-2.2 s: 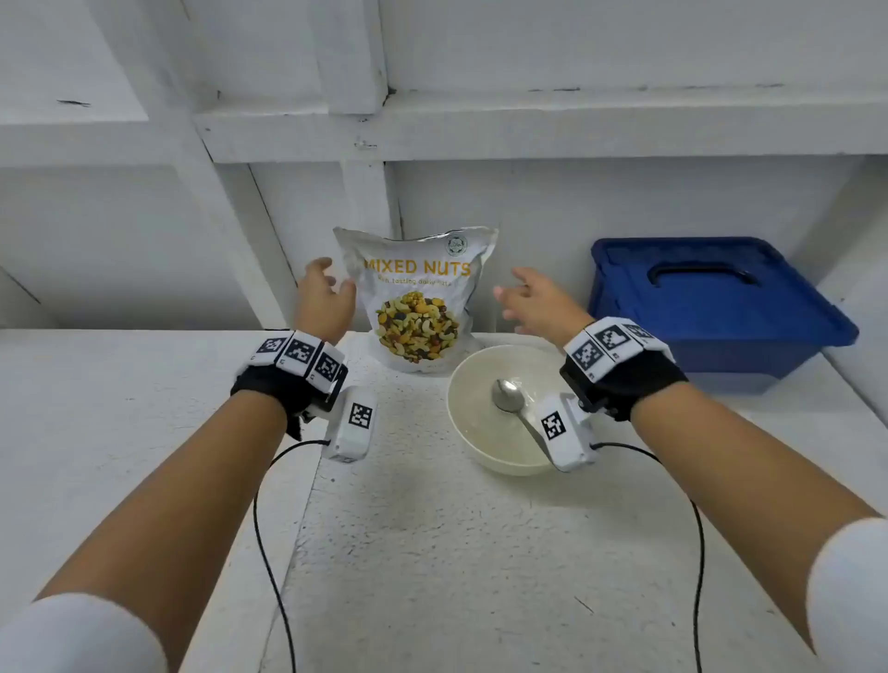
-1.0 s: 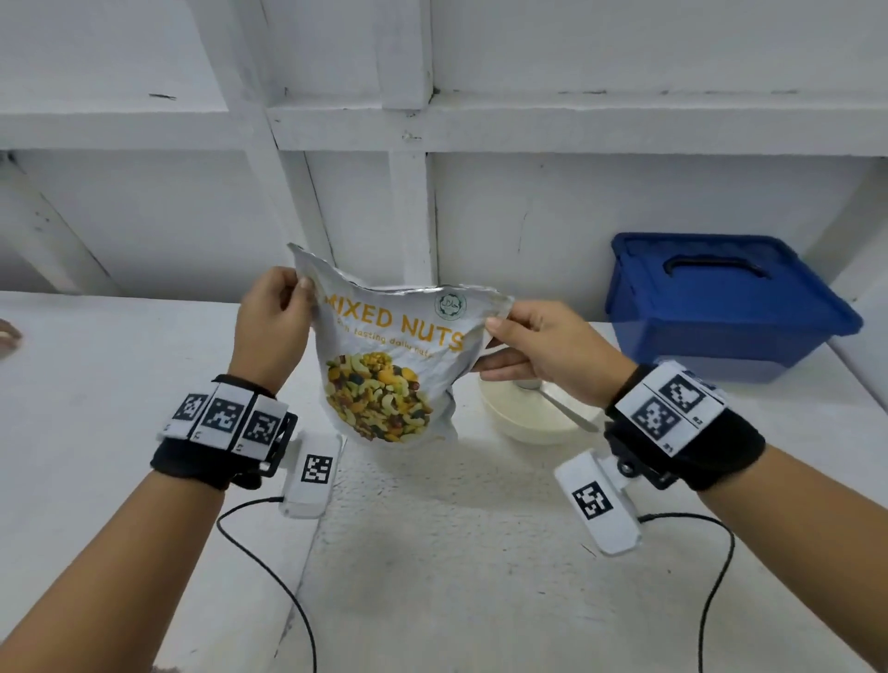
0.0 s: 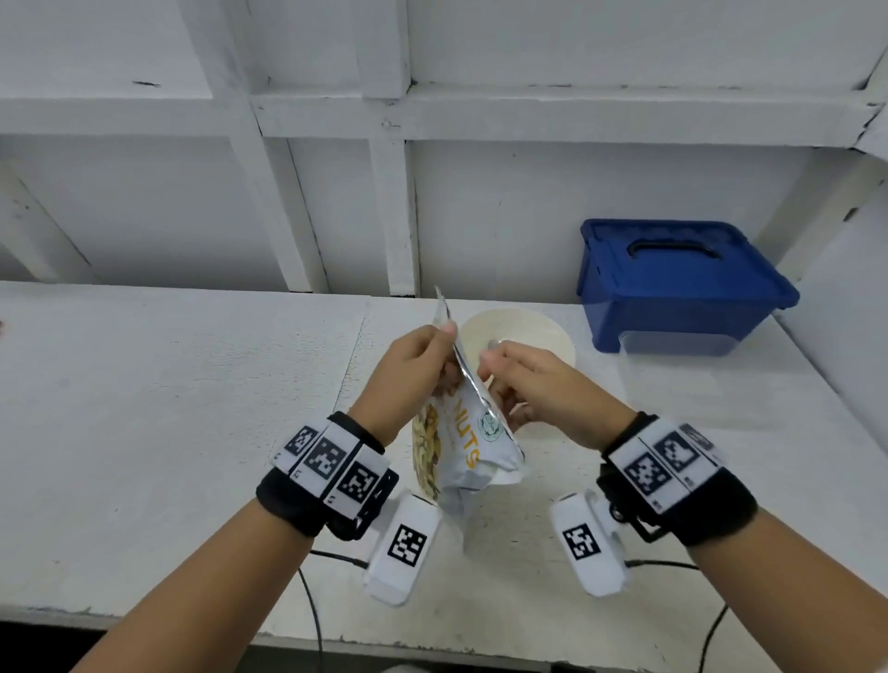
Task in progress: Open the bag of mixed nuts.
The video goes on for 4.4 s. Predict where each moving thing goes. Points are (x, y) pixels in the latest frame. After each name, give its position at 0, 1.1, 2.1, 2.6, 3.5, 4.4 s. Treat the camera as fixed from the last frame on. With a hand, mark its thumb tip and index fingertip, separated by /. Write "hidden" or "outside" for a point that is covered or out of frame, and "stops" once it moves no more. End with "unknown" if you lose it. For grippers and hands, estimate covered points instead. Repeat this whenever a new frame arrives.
silver mixed nuts pouch: (463, 433) (452, 427) (508, 434) (508, 447) (510, 451) (508, 454)
left hand: (454, 322)/(457, 361) (395, 353)/(382, 359) (492, 338)/(482, 331) (497, 363)/(489, 369) (495, 425)/(486, 405) (509, 433)/(502, 419)
right hand: (473, 354)/(473, 383) (499, 331)/(505, 377) (557, 349)/(572, 334) (543, 400)/(563, 409) (547, 431)/(558, 407) (538, 436)/(521, 410)

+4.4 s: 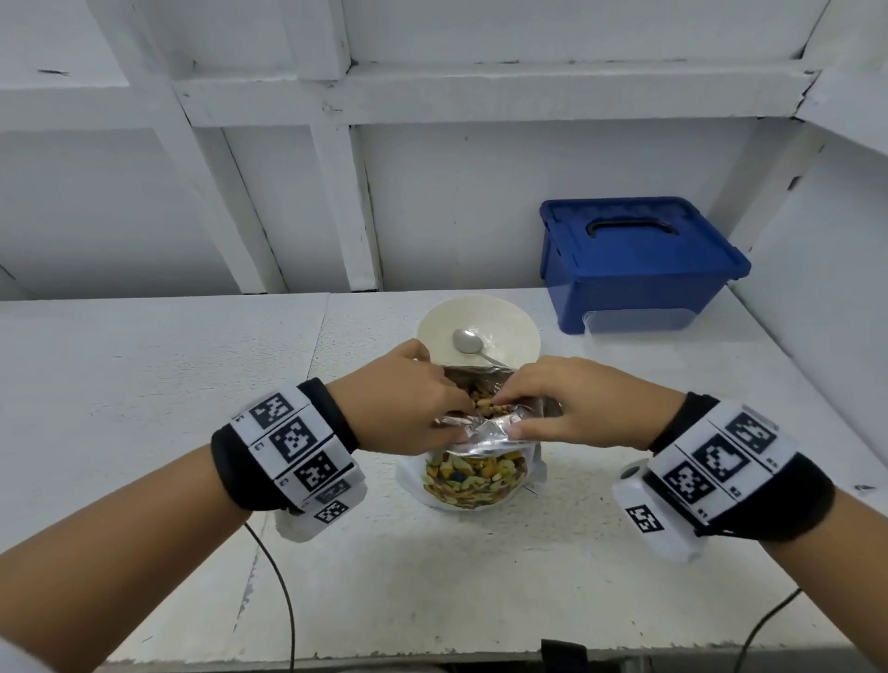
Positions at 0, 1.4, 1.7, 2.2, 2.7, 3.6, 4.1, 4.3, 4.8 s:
silver mixed nuts pouch: (476, 447) (497, 443) (485, 442) (494, 447) (492, 453) (497, 460) (501, 453) (500, 453) (483, 451)
left hand: (473, 426)/(467, 412) (446, 426)/(431, 441) (479, 374)/(469, 343) (459, 370)/(441, 383) (483, 392)/(478, 381) (475, 446)/(460, 438) (476, 486)/(477, 490) (498, 474)/(482, 470) (454, 389)/(485, 362)
right hand: (503, 427)/(486, 401) (560, 391)/(556, 402) (535, 356)/(536, 379) (538, 383)/(533, 388) (522, 392)/(517, 361) (511, 432)/(519, 426) (517, 352)/(483, 347) (507, 347)/(474, 349) (515, 399)/(484, 352)

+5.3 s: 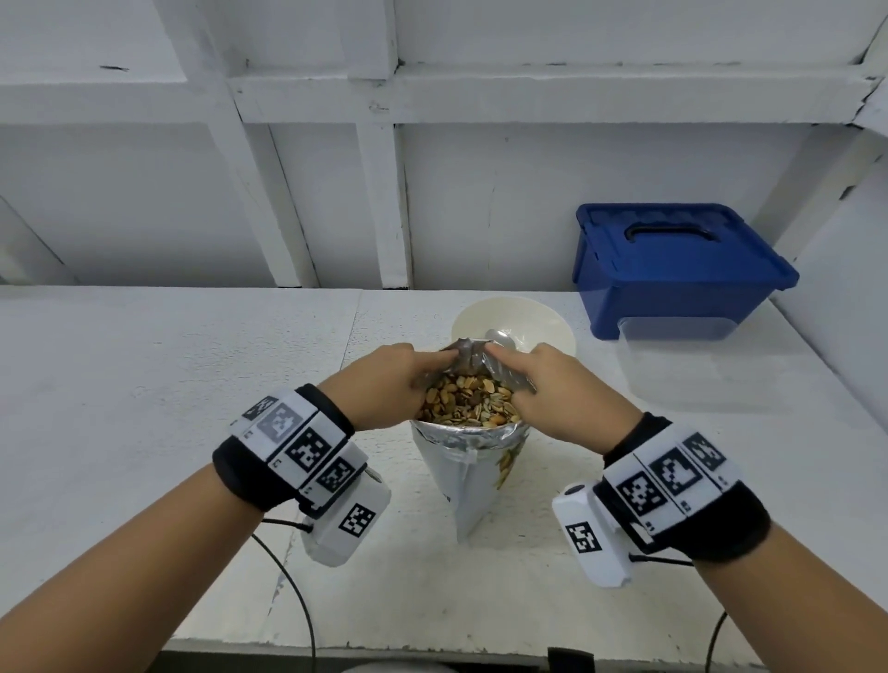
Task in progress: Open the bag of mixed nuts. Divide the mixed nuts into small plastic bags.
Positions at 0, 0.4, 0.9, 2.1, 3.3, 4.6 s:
metal spoon: (502, 341) (502, 341) (525, 355) (500, 400) (492, 398) (492, 398)
cream bowl: (513, 333) (513, 333) (513, 333) (513, 333) (600, 428) (609, 458)
left hand: (440, 375)/(471, 343) (373, 375)/(367, 357) (391, 422)/(382, 385) (394, 422)/(387, 386) (392, 420)/(384, 383) (377, 392)/(378, 384)
right hand: (510, 383)/(478, 332) (495, 377)/(477, 358) (566, 359)/(562, 355) (582, 362)/(563, 364) (634, 468)/(627, 430) (660, 375)/(639, 375)

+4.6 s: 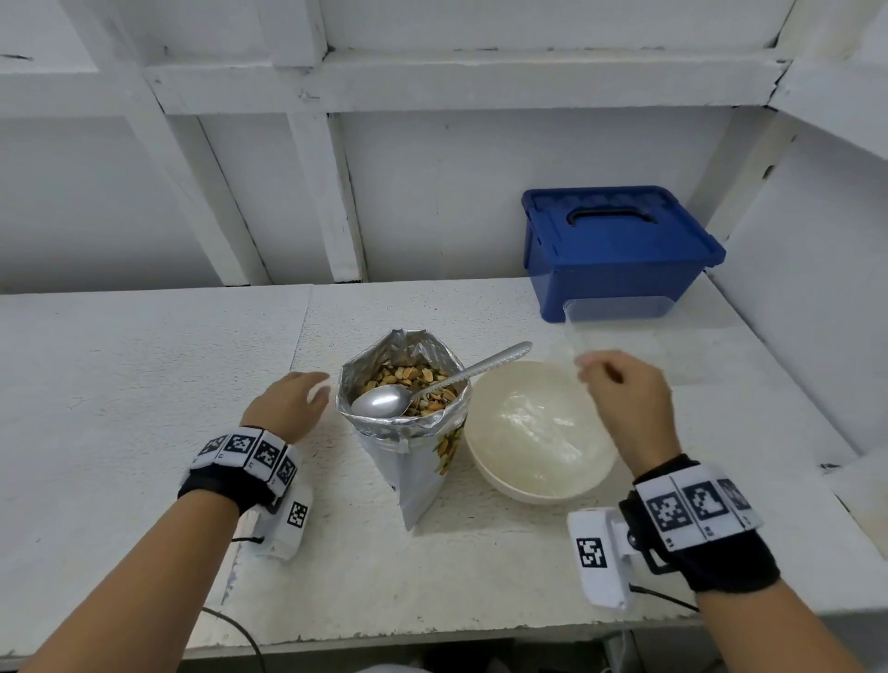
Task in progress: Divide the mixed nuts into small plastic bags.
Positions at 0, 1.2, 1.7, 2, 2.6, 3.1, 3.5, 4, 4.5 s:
metal spoon: (437, 384) hidden (438, 386) (447, 368) (455, 369) (462, 376) (484, 352) (472, 334) (438, 316)
small clear plastic zip bag: hidden (394, 354) (346, 347) (336, 355) (349, 367) (343, 362) (350, 374) (385, 361) (398, 360)
left hand: (325, 388)/(328, 379) (440, 388)/(408, 306) (379, 358)/(367, 331) (373, 366)/(362, 337) (384, 380)/(376, 355) (378, 380)/(370, 323) (390, 403)/(377, 346) (422, 391)/(407, 338) (439, 396)/(402, 318)
right hand: (589, 354)/(571, 356) (430, 341)/(396, 350) (477, 342)/(510, 314) (494, 317)/(474, 341) (459, 321)/(454, 354) (497, 323)/(474, 357) (544, 293)/(516, 327) (521, 273)/(494, 309) (445, 252)/(433, 287)

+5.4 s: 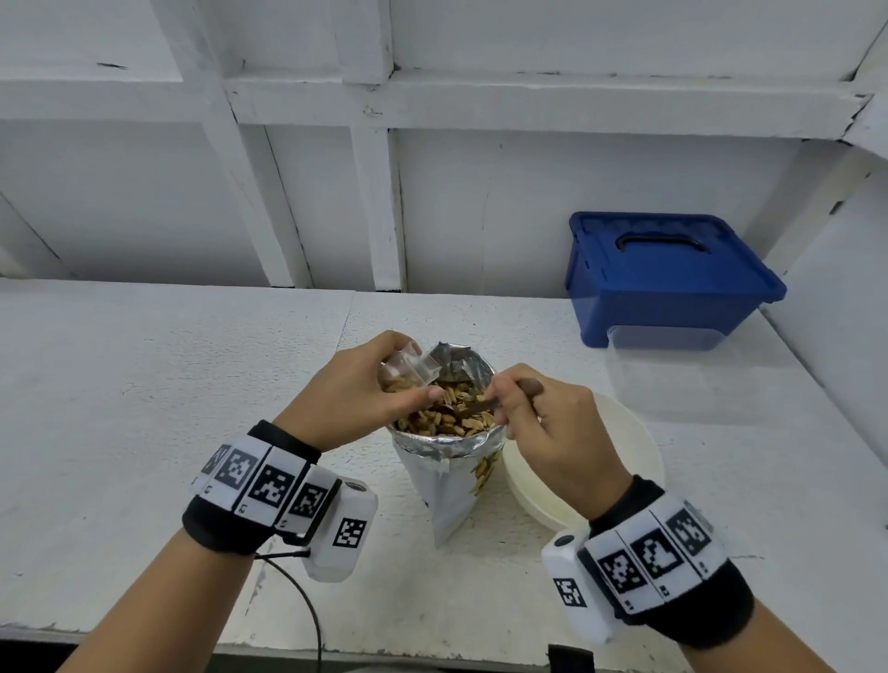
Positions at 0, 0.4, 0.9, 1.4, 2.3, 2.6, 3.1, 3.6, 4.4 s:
metal spoon: (486, 404) (510, 397) (536, 362) (508, 338) (499, 360) (506, 391) (509, 395) (540, 359) (507, 321)
small clear plastic zip bag: (408, 370) (404, 371) (400, 385) (436, 371) (396, 360) (400, 360) (403, 361) (397, 376) (433, 359)
left hand: (446, 394)/(424, 350) (438, 396)/(426, 354) (440, 415)/(420, 357) (472, 402)/(452, 349) (426, 372)/(416, 337) (431, 372)/(422, 337) (437, 381)/(421, 330) (425, 396)/(416, 349) (467, 384)/(454, 336)
right hand: (499, 376)/(485, 399) (562, 348)/(531, 381) (616, 309)/(580, 340) (559, 277)/(528, 317) (530, 331)/(510, 342) (489, 379)/(481, 392) (552, 346)/(528, 378) (622, 303)/(586, 335) (558, 251)/(533, 295)

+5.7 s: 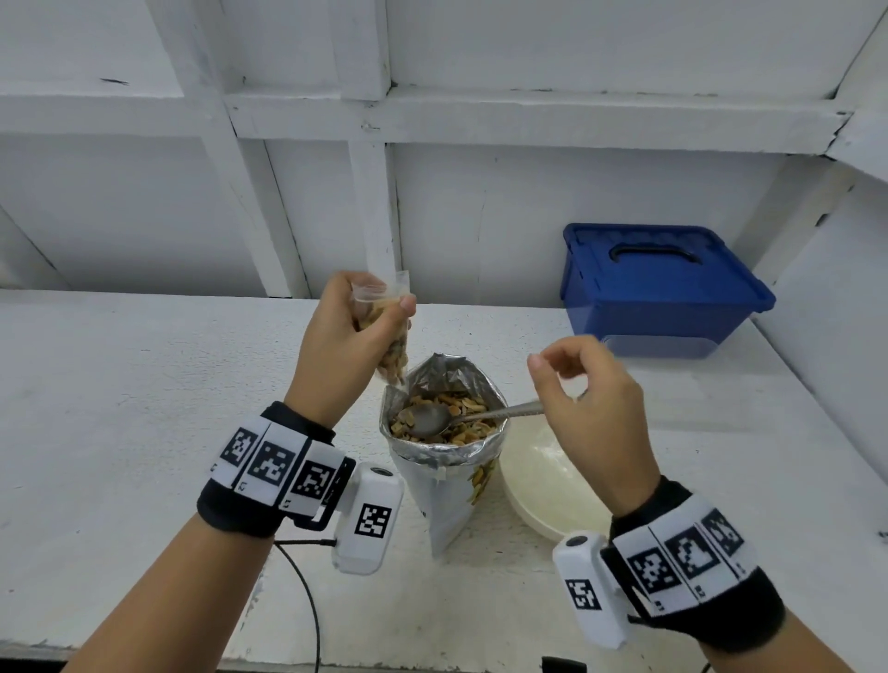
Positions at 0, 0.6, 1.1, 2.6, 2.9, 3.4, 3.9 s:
small clear plastic zip bag: (384, 327) (457, 338) (469, 359) (627, 355) stops
left hand: (422, 295)/(388, 287) (459, 312)/(459, 291) (451, 304)/(457, 317) (362, 439)/(341, 396) stops
right hand: (534, 354)/(537, 360) (444, 373)/(459, 354) (501, 319)/(490, 327) (650, 344)/(669, 330) (610, 397)/(605, 381) (545, 495)/(546, 470) (554, 496)/(551, 484)

